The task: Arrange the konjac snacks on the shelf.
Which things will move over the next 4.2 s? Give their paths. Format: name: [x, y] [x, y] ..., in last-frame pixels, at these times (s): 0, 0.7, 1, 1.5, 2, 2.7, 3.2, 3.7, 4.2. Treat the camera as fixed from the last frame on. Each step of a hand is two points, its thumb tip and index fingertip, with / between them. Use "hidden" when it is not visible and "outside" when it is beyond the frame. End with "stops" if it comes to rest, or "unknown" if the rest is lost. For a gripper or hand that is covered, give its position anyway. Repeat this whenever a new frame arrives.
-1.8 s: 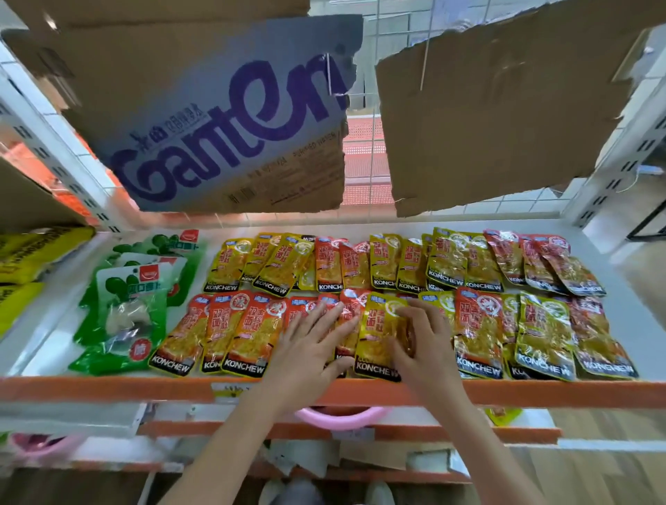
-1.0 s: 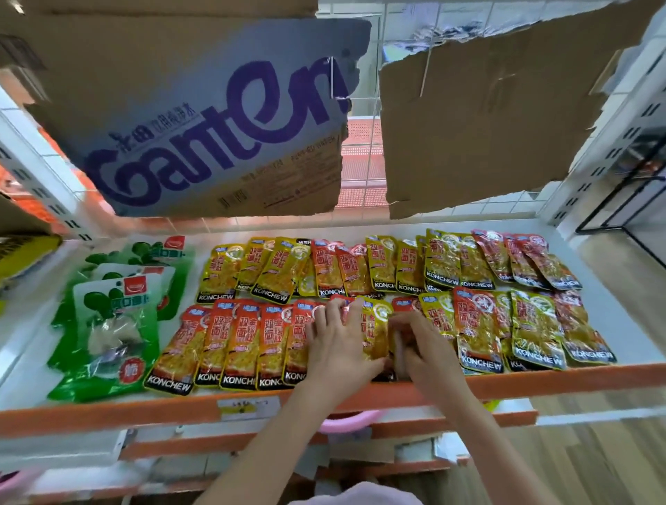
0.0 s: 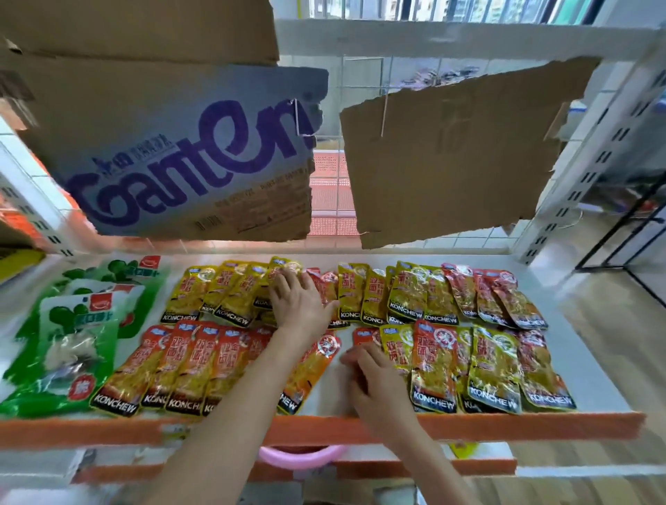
red konjac snack packet: [315, 279] [313, 276] [311, 280] [356, 378] [349, 370] [349, 370] [346, 358] [333, 366] [333, 366]
red konjac snack packet: [330, 289] [323, 287] [320, 283] [368, 344] [369, 343] [369, 343] [367, 354] [407, 357] [468, 363]
red konjac snack packet: [310, 373] [310, 373] [310, 373] [326, 355] [320, 362] [320, 362] hidden hidden hidden
yellow konjac snack packet: [398, 348] [398, 348] [398, 348] [398, 348] [398, 348] [398, 348] [398, 348] [413, 350] [388, 312]
yellow konjac snack packet: [494, 369] [494, 369] [494, 369] [494, 369] [494, 369] [494, 369] [494, 369] [498, 334] [516, 334]
left hand: [338, 298]/[300, 268] [321, 290]/[292, 274] [300, 278]/[284, 260] [326, 372]/[328, 335] [305, 377]/[304, 340] [316, 370]/[297, 352] [362, 369]/[360, 337] [429, 359]/[402, 328] [390, 300]/[390, 298]
right hand: [357, 377]/[343, 360] [375, 353]/[363, 348] [377, 353]/[366, 349] [368, 356]/[363, 343] [355, 359]/[372, 342] [370, 369]/[376, 343] [378, 375]/[368, 363] [445, 357]/[445, 330] [442, 363]/[446, 326]

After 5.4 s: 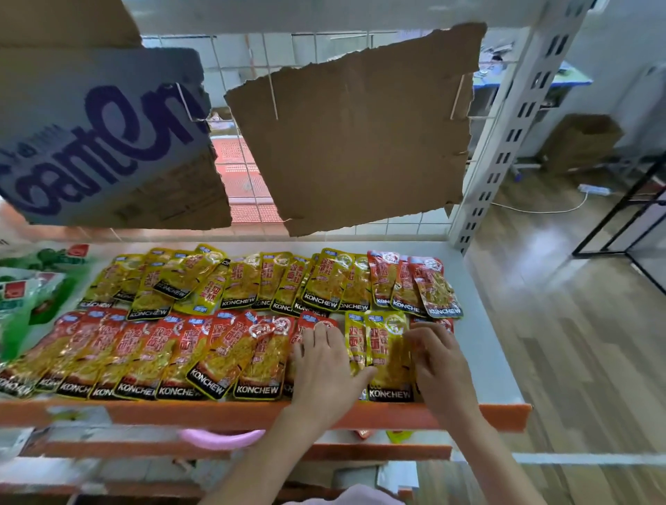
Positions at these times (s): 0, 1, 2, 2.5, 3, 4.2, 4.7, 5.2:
red konjac snack packet: [312, 335] [312, 353] [312, 353] [312, 353] [312, 353] [312, 353] [312, 353] hidden
yellow konjac snack packet: [388, 356] [359, 277] [359, 277] [359, 277] [359, 277] [381, 267] [384, 275] [384, 275]
yellow konjac snack packet: [356, 344] [318, 273] [318, 273] [318, 273] [318, 273] [349, 274] stops
red konjac snack packet: [435, 331] [401, 355] [354, 363] [359, 374] [359, 374] [359, 374] hidden hidden
red konjac snack packet: [435, 287] [435, 287] [424, 317] [449, 336] [435, 319] [416, 348] stops
red konjac snack packet: [406, 285] [406, 285] [406, 285] [406, 285] [415, 315] [382, 350] stops
red konjac snack packet: [383, 278] [383, 278] [383, 278] [383, 278] [400, 305] [346, 356] stops
left hand: [377, 359]/[340, 335] [416, 372]/[417, 329] [364, 320]/[369, 294] [374, 290]/[375, 265] [413, 343]/[418, 319] [334, 302]/[331, 274] [250, 358]/[234, 330] [199, 401]/[202, 372]
right hand: [418, 353]/[402, 340] [432, 360]/[427, 342] [396, 347]/[397, 329] [436, 325]/[444, 300] [427, 310]/[427, 291] [369, 295]/[366, 282] [313, 375]/[307, 347] [259, 387]/[247, 360]

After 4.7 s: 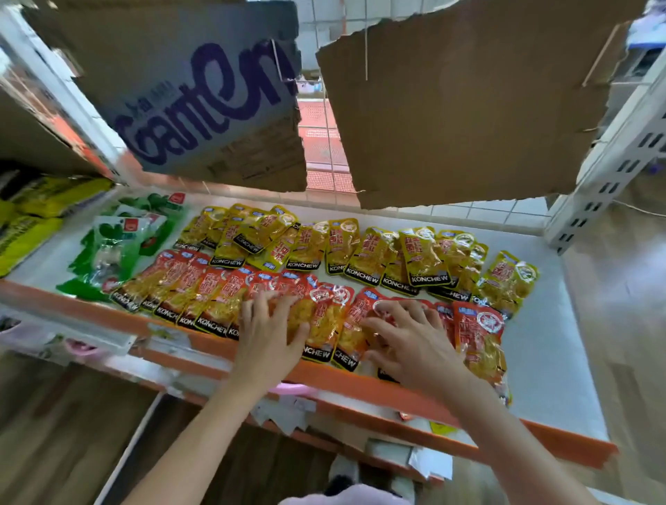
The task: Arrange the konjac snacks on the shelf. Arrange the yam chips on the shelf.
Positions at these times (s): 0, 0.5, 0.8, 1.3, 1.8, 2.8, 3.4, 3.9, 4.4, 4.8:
left hand: [307, 321]/[295, 292] [259, 350]/[264, 324] [71, 408]/[88, 375] outside outside outside outside outside outside outside
right hand: [364, 351]/[362, 323] [312, 350]/[304, 323] [94, 388]/[91, 366] outside outside outside outside outside outside outside

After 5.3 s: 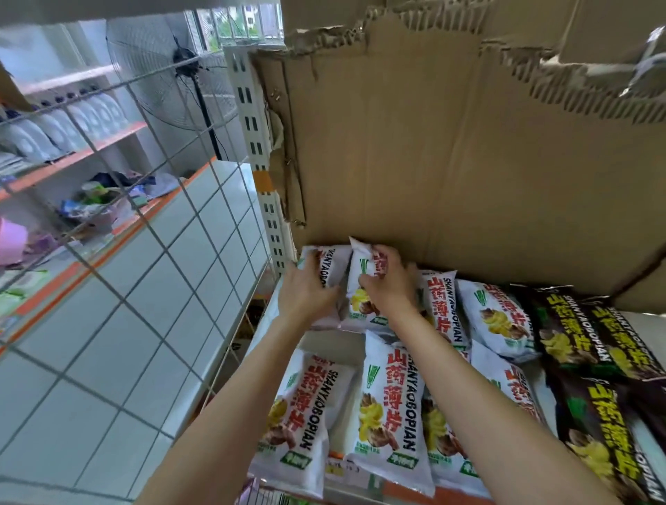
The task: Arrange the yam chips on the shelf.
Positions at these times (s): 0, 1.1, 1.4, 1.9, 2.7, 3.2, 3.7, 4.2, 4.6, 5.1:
white yam chip bag: [299, 419] [299, 419] [299, 419] [299, 419] [305, 408] [293, 386] [290, 381] stops
white yam chip bag: [391, 411] [391, 411] [391, 411] [391, 411] [376, 404] [365, 397] [361, 393] [372, 395] stops
white yam chip bag: [325, 279] [323, 296] [327, 294] [326, 295] [317, 293] stops
white yam chip bag: [369, 286] [369, 304] [369, 307] [364, 307] [373, 302] stops
white yam chip bag: [442, 307] [442, 307] [442, 307] [442, 307] [442, 307] [442, 307] [442, 307] [437, 304] [458, 279] [430, 303]
white yam chip bag: [497, 319] [497, 319] [497, 319] [497, 319] [497, 319] [497, 319] [497, 319] [488, 314] [499, 312] [476, 310]
left hand: [336, 280]/[316, 252] [334, 301]/[332, 275] [334, 305]/[327, 271] [345, 300]/[340, 266] [334, 409]/[326, 352] [332, 367]/[319, 324] [332, 376]/[321, 332] [445, 323]/[421, 285] [464, 299]/[455, 252] [442, 302]/[414, 260]
right hand: [362, 276]/[376, 247] [340, 309]/[352, 273] [351, 300]/[361, 270] [347, 296]/[353, 270] [363, 396]/[382, 339] [341, 376]/[353, 327] [337, 374]/[352, 326] [493, 312]/[506, 293] [481, 309]/[503, 273] [475, 306]/[491, 280]

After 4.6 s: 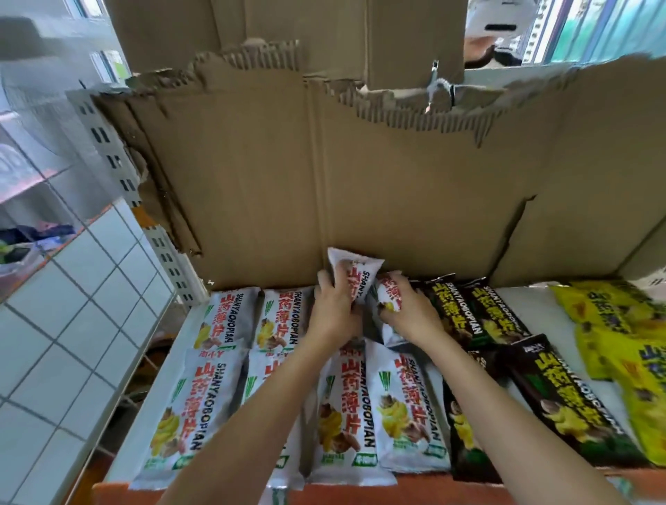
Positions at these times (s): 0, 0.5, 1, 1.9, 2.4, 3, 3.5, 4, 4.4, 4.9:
white yam chip bag: [348, 413] [348, 413] [348, 413] [342, 434] [332, 399] [342, 393] [348, 408] [335, 409] stops
white yam chip bag: [406, 408] [406, 408] [406, 408] [416, 427] [393, 402] [399, 400] [402, 406] stops
white yam chip bag: [352, 283] [331, 309] [329, 317] [331, 313] [331, 313] [331, 313] [331, 313] [330, 307] [336, 315] [326, 313]
white yam chip bag: [392, 307] [374, 309] [377, 315] [385, 315] [385, 315] [385, 315] [385, 315] [377, 305] [385, 308] [391, 314]
brown yam chip bag: [454, 311] [454, 311] [454, 311] [454, 311] [454, 311] [454, 311] [454, 311] [454, 311] [454, 311] [440, 307]
left hand: [357, 300]/[343, 259] [341, 306]/[312, 271] [359, 321]/[330, 284] [348, 429]/[369, 368] [356, 402]/[349, 348] [363, 399]/[318, 354] [357, 371]/[340, 329] [348, 310]/[325, 282] [359, 316]/[336, 281] [384, 303]/[364, 283]
right hand: [376, 307]/[392, 271] [371, 305]/[383, 279] [360, 313]/[358, 291] [405, 413]/[387, 365] [370, 396]/[367, 353] [363, 389]/[372, 342] [370, 390]/[364, 353] [367, 323]/[362, 305] [369, 317]/[375, 287] [416, 300]/[407, 287]

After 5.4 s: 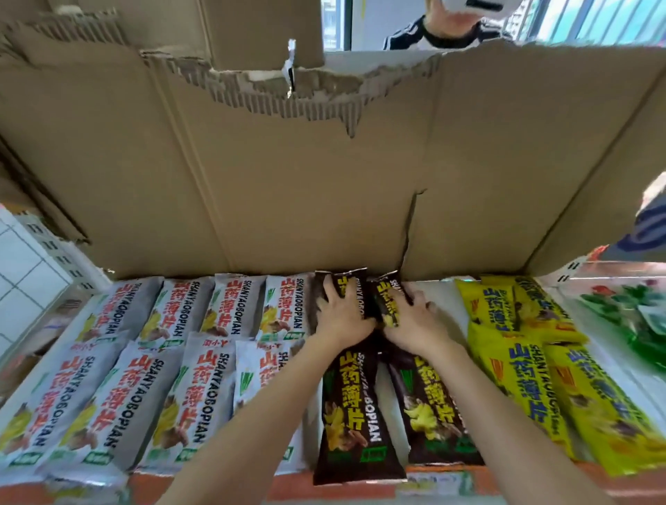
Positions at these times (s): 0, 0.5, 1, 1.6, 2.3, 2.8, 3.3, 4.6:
brown yam chip bag: [343, 302] [356, 302] [358, 307] [357, 310] [355, 304] stops
brown yam chip bag: [390, 302] [405, 298] [403, 304] [409, 308] stops
brown yam chip bag: [352, 414] [352, 414] [352, 414] [352, 414] [363, 397] [370, 395] [357, 390] [367, 408]
brown yam chip bag: [429, 406] [429, 406] [429, 406] [429, 406] [427, 397] [425, 403] [421, 406] [407, 401]
yellow yam chip bag: [541, 309] [541, 309] [541, 309] [541, 309] [541, 309] [541, 309] [541, 309] [522, 301]
left hand: [373, 319]/[352, 277] [372, 330]/[365, 280] [378, 310]/[369, 276] [382, 305]/[367, 280] [388, 393]/[382, 340] [392, 414]/[377, 345] [399, 425]/[387, 379] [504, 330]/[475, 283]
right hand: [380, 325]/[393, 287] [413, 327]/[412, 290] [382, 316]/[386, 283] [401, 316]/[402, 287] [400, 406]/[403, 363] [390, 392]/[387, 343] [392, 385]/[391, 348] [522, 330]/[528, 293]

